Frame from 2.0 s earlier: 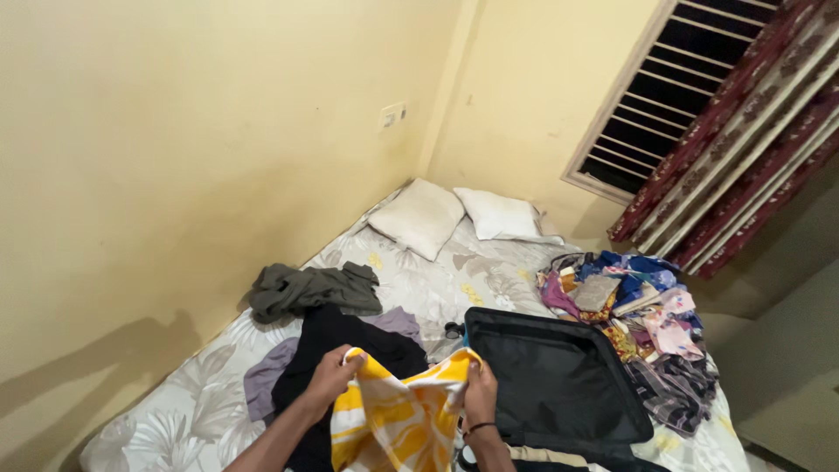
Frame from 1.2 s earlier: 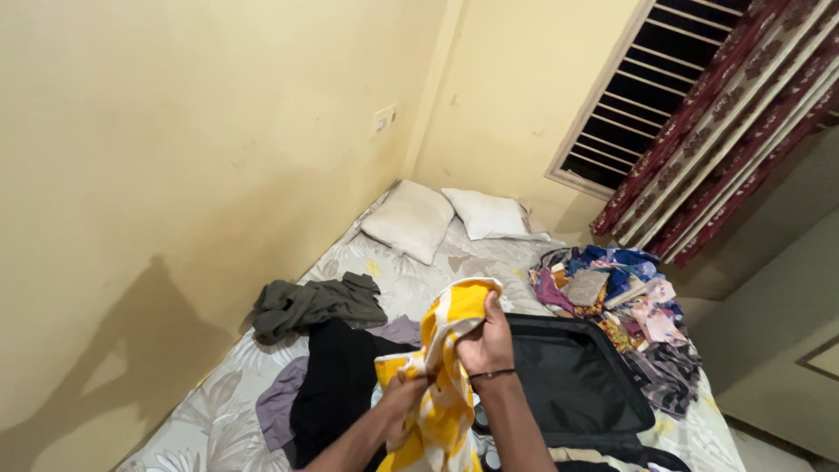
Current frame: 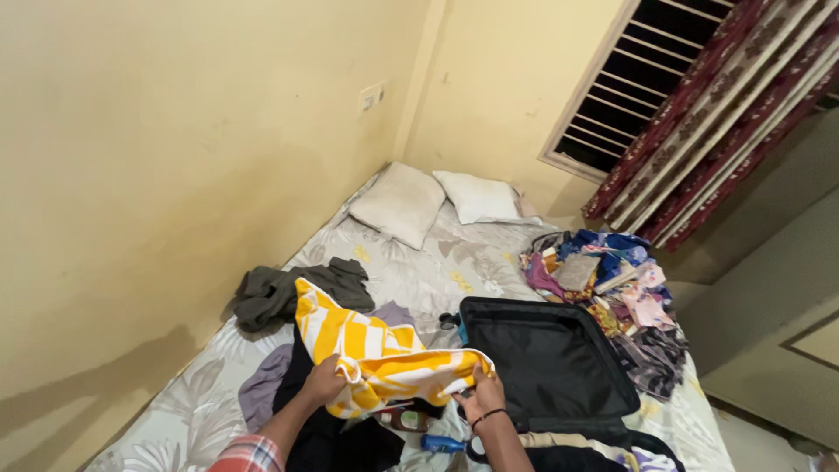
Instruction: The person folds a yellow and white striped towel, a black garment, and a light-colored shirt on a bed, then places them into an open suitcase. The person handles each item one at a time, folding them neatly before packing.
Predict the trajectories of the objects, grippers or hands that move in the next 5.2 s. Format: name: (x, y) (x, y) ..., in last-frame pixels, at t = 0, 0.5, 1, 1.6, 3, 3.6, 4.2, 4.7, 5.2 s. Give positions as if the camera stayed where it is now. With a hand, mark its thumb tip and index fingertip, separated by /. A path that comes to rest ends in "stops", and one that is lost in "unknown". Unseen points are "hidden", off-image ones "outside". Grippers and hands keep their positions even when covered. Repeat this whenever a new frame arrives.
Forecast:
yellow and white striped towel: (383, 363) (400, 350) (389, 360) (383, 362) (401, 356) (422, 381) (427, 395) (426, 391) (411, 403)
left hand: (353, 370)/(346, 349) (303, 327)/(306, 320) (379, 341)/(385, 344) (375, 332)/(377, 338) (386, 352)/(396, 317) (389, 409)/(391, 387) (302, 426)/(304, 417) (308, 376)/(295, 383) (289, 384)/(283, 370)
right hand: (477, 363)/(476, 357) (537, 339)/(533, 331) (455, 313)/(445, 309) (443, 330)/(431, 330) (490, 321)/(474, 321) (537, 331)/(520, 329) (578, 322)/(559, 316) (582, 331)/(559, 316) (549, 338)/(534, 329)

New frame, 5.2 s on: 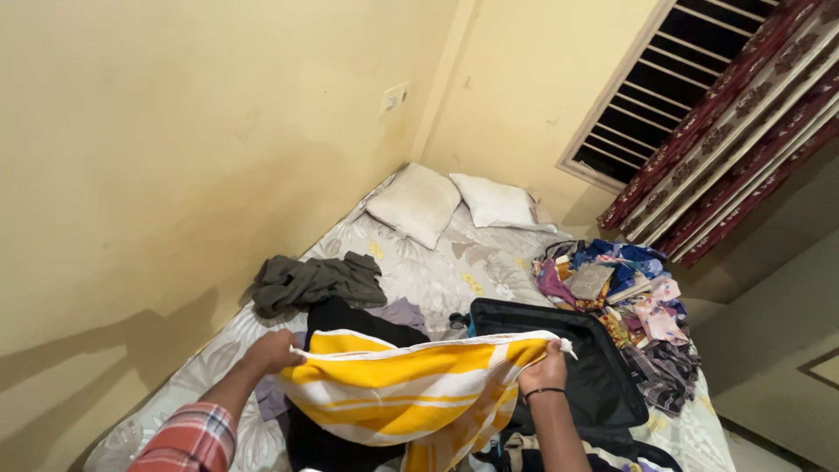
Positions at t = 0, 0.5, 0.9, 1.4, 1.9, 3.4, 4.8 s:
yellow and white striped towel: (419, 389) (417, 387) (418, 393) (419, 392) (434, 329) (410, 393) (389, 411)
left hand: (303, 362)/(298, 348) (297, 313)/(283, 309) (305, 324)/(294, 327) (294, 299)/(275, 297) (298, 204)/(282, 207) (360, 318)/(372, 322) (434, 385)/(437, 377)
right hand: (559, 337)/(544, 327) (552, 353)/(549, 345) (537, 384)/(535, 376) (549, 385)/(547, 378) (594, 308)/(588, 303) (510, 376)/(499, 374) (487, 396)/(479, 390)

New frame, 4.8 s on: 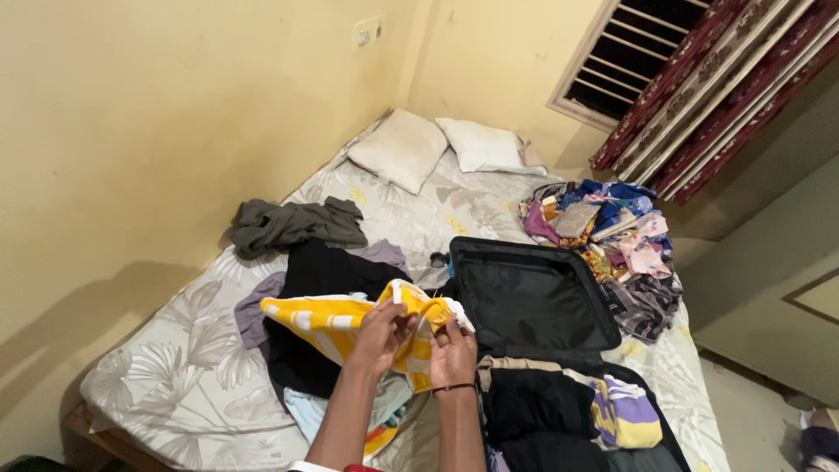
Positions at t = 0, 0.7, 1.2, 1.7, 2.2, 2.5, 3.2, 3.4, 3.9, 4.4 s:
yellow and white striped towel: (361, 330) (355, 331) (352, 330) (351, 330) (386, 331) (391, 325) (405, 320) (400, 319) (396, 284) (400, 285)
left hand: (402, 306)/(406, 299) (409, 304)/(414, 306) (410, 305)/(414, 302) (406, 302)/(410, 303) (401, 295)/(400, 292) (403, 287)/(412, 271) (361, 332)/(365, 315) (352, 318)/(356, 292) (343, 223)/(350, 216) (352, 180)/(360, 177)
right hand: (452, 314)/(447, 310) (420, 314)/(422, 298) (419, 310)/(422, 294) (409, 319)/(415, 296) (440, 297)/(437, 293) (442, 288)/(439, 284) (459, 274)/(456, 270) (465, 274)/(461, 269) (485, 269)/(482, 260) (500, 237)/(501, 226)

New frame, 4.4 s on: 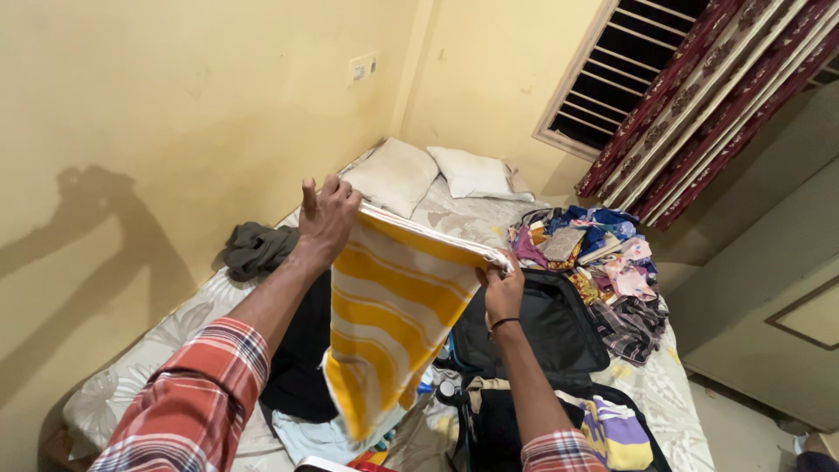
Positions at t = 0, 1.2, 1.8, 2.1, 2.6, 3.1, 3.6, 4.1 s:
yellow and white striped towel: (391, 308) (388, 324) (392, 322) (389, 323) (402, 323) (387, 351) (390, 346) (406, 328)
left hand: (344, 205)/(352, 202) (341, 236)/(340, 227) (362, 214)/(354, 205) (372, 209)/(360, 198) (396, 221)/(386, 219) (423, 264)/(403, 247) (405, 258)/(407, 240) (393, 227)/(393, 206)
right hand: (489, 261)/(490, 250) (487, 284)/(484, 281) (509, 275)/(504, 270) (499, 277)/(497, 272) (481, 256)/(482, 253) (416, 285)/(411, 271) (439, 294)/(452, 275) (427, 314)/(428, 303)

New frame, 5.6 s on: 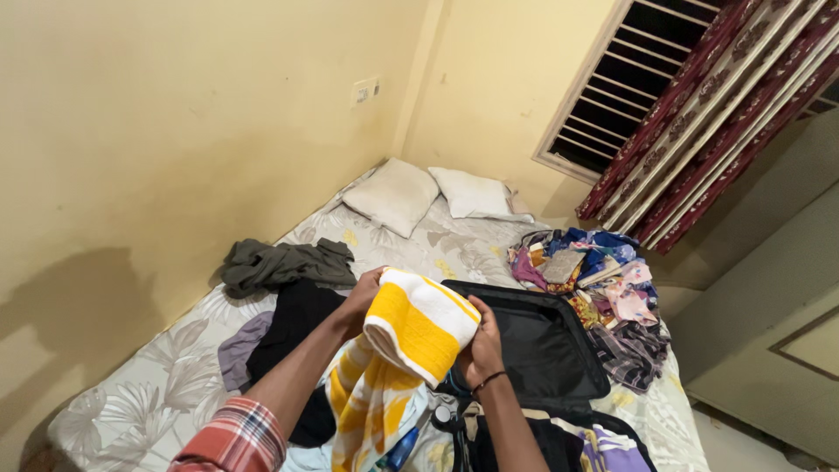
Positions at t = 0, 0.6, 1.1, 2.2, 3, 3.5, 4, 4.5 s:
yellow and white striped towel: (400, 357) (403, 355) (419, 349) (415, 325) (425, 333) (415, 324) (427, 325) (434, 317)
left hand: (408, 287)/(409, 281) (417, 289)/(408, 278) (404, 289)/(404, 285) (409, 279)/(420, 265) (412, 317)/(417, 281) (405, 298)/(412, 275) (399, 325)/(402, 311) (448, 399)/(472, 403)
right hand: (464, 313)/(467, 301) (486, 322)/(450, 311) (459, 311)/(463, 299) (446, 338)/(443, 318) (461, 319)/(467, 304) (435, 333)/(442, 308) (467, 298)/(464, 287) (478, 298)/(489, 295)

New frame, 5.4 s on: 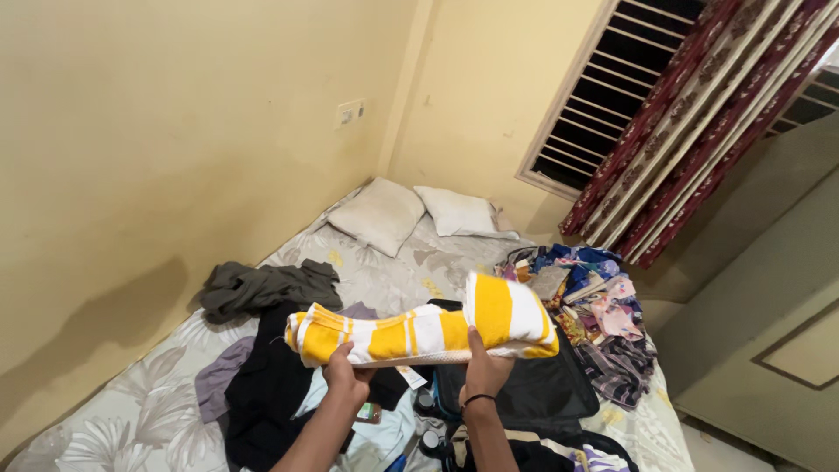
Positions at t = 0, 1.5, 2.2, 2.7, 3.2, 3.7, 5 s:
yellow and white striped towel: (426, 330) (447, 338) (456, 341) (482, 328) (430, 351) (356, 322) (402, 377)
left hand: (350, 343)/(349, 338) (334, 320)/(350, 317) (320, 353)/(334, 353) (422, 448)/(430, 460) (424, 374)/(415, 341) (399, 333)/(398, 311) (417, 330)/(420, 318)
right hand: (472, 333)/(497, 328) (505, 348)/(532, 334) (500, 335)/(538, 326) (485, 330)/(528, 319) (482, 354)/(511, 341) (423, 381)/(436, 332) (445, 406)/(428, 377)

